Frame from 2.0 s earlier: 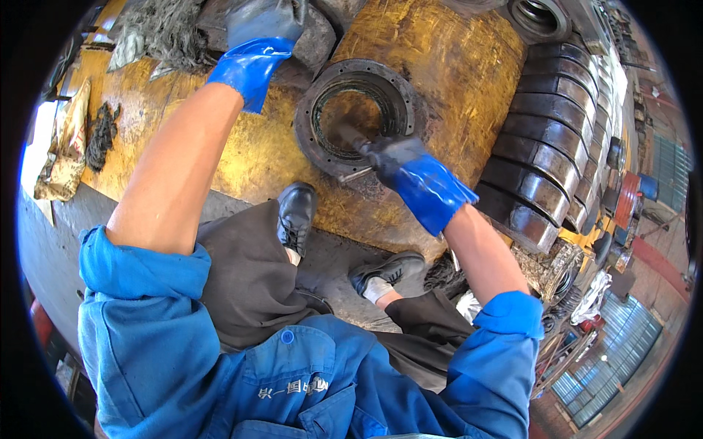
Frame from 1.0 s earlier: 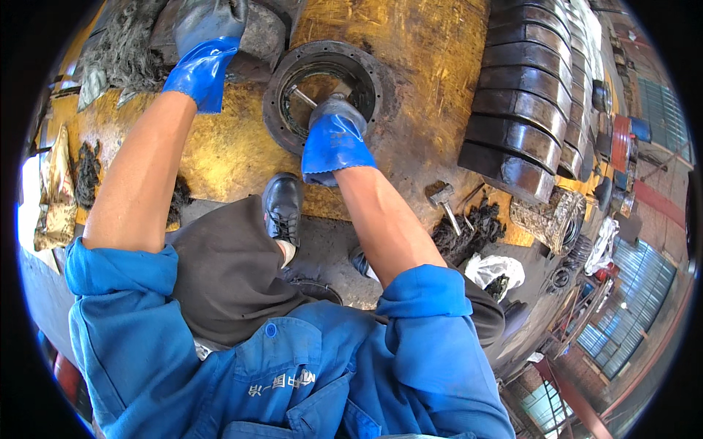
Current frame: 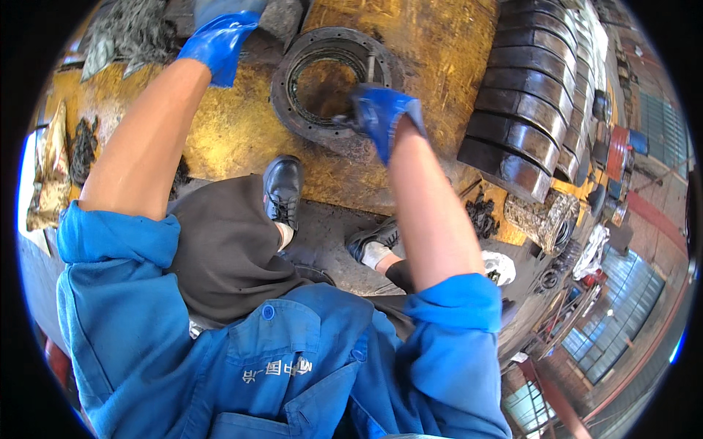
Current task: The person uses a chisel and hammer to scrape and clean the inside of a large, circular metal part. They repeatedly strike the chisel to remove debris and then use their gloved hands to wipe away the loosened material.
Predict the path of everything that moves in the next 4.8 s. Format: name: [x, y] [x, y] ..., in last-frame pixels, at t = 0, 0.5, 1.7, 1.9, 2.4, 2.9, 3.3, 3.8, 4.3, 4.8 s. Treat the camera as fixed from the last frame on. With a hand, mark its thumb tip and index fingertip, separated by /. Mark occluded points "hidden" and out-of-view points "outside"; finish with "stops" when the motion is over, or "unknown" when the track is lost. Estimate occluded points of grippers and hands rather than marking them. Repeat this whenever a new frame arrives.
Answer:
flat metal scraper with bolt handle: [357, 110] [387, 86] [385, 97] [388, 97] [362, 117] [361, 123] [335, 114] [357, 114] [372, 110] [382, 94]
right hand: [361, 114]/[356, 107] [397, 84]/[408, 89] [395, 98]/[397, 109] [395, 99]/[395, 108] [383, 124]/[382, 134] [367, 129]/[363, 141] [339, 123]/[332, 127] [367, 125]/[358, 125] [376, 128]/[361, 123] [392, 97]/[378, 94]

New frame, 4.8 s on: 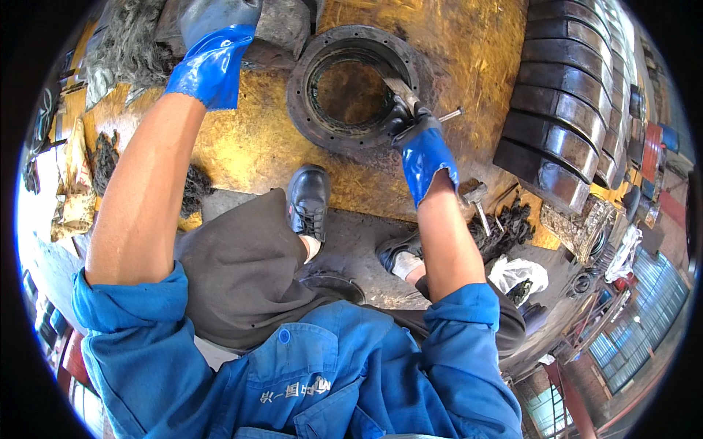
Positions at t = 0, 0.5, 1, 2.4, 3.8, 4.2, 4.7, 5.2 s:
flat metal scraper with bolt handle: [408, 95] [396, 68] [391, 62] [346, 48] [391, 70] [405, 62] [526, 122] [559, 292]
right hand: [418, 99]/[402, 96] [408, 65]/[399, 65] [387, 68]/[392, 66] [351, 66]/[351, 61] [403, 80]/[384, 69] [424, 74]/[416, 68] [547, 144]/[536, 127] [559, 307]/[556, 297]

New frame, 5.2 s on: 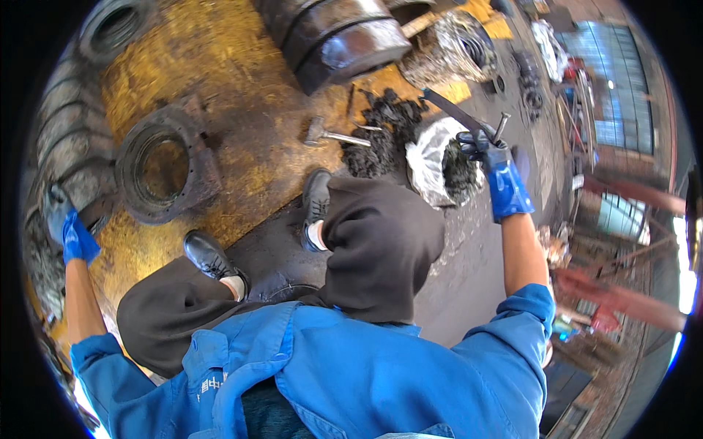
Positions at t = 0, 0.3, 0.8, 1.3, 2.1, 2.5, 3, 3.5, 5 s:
flat metal scraper with bolt handle: [464, 119] [465, 180] [432, 208] [466, 111] [163, 150] [179, 146] [174, 158] [184, 132] [199, 157]
left hand: [56, 188]/[49, 189] [55, 185]/[48, 185] [57, 181]/[49, 180] [66, 196]/[61, 179] [62, 185]/[60, 185] [57, 188]/[56, 186] [62, 182]/[59, 178] [64, 185]/[61, 182] [53, 188]/[52, 190]
right hand: [478, 130]/[469, 126] [461, 180]/[461, 176] [428, 200]/[436, 187] [466, 127]/[467, 115] [165, 144]/[157, 144] [183, 144]/[186, 139] [182, 169]/[196, 169] [186, 126]/[195, 128] [205, 157]/[211, 161]

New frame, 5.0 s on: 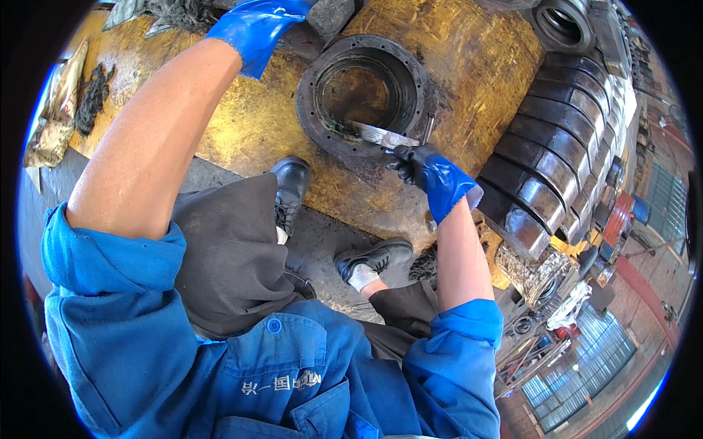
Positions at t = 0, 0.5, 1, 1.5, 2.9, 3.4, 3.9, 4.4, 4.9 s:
flat metal scraper with bolt handle: [390, 138] [381, 142] [353, 130] [399, 125] [436, 325] [536, 302] [434, 106] [352, 60] [351, 121]
right hand: [395, 147]/[391, 153] [384, 149]/[377, 158] [349, 138]/[341, 141] [408, 146]/[394, 143] [435, 322]/[433, 324] [527, 315]/[522, 312] [431, 107]/[421, 113] [360, 80]/[359, 80] [352, 119]/[354, 119]

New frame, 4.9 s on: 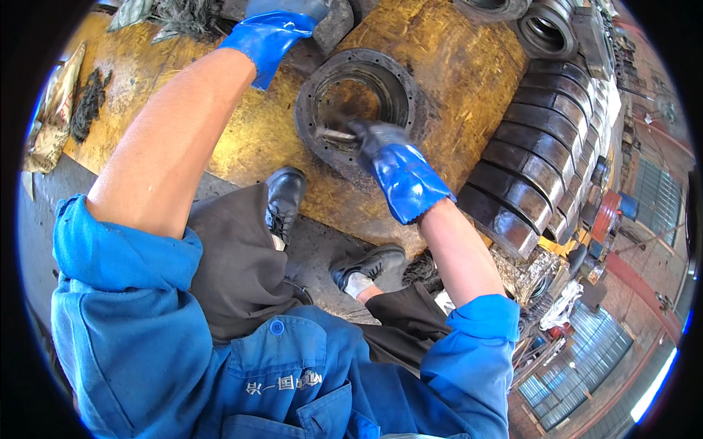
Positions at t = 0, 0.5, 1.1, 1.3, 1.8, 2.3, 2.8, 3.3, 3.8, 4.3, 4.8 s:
flat metal scraper with bolt handle: [349, 132] [387, 73] [328, 131] [348, 154] [411, 97] [356, 97] [339, 129] [375, 112] [341, 142] [391, 106] [374, 141]
right hand: [351, 130]/[351, 130] [382, 87]/[386, 87] [343, 131]/[334, 125] [360, 150]/[345, 142] [403, 106]/[401, 110] [367, 107]/[361, 97] [352, 128]/[342, 122] [382, 123]/[365, 110] [361, 131]/[337, 126] [404, 114]/[396, 106] [391, 147]/[385, 136]

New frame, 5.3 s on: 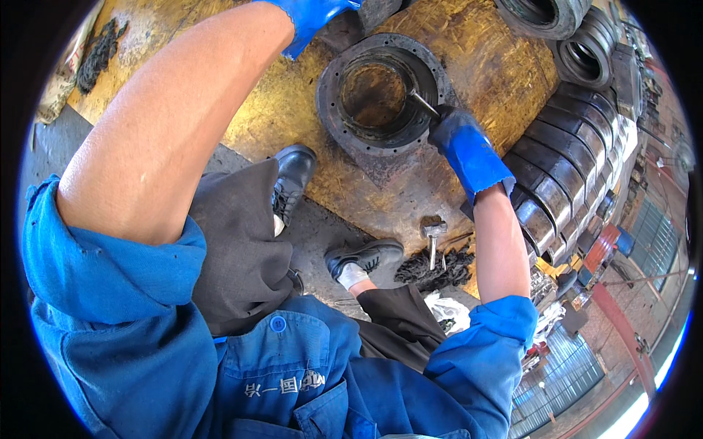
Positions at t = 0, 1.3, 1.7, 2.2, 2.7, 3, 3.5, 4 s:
flat metal scraper with bolt handle: [431, 111] [378, 139] [413, 140] [388, 143] [365, 125] [369, 109] [394, 122] [530, 256]
right hand: [433, 129]/[432, 123] [376, 144]/[363, 155] [415, 152]/[403, 159] [382, 154]/[373, 157] [357, 131]/[352, 131] [362, 115]/[359, 109] [402, 138]/[395, 134] [528, 287]/[518, 287]

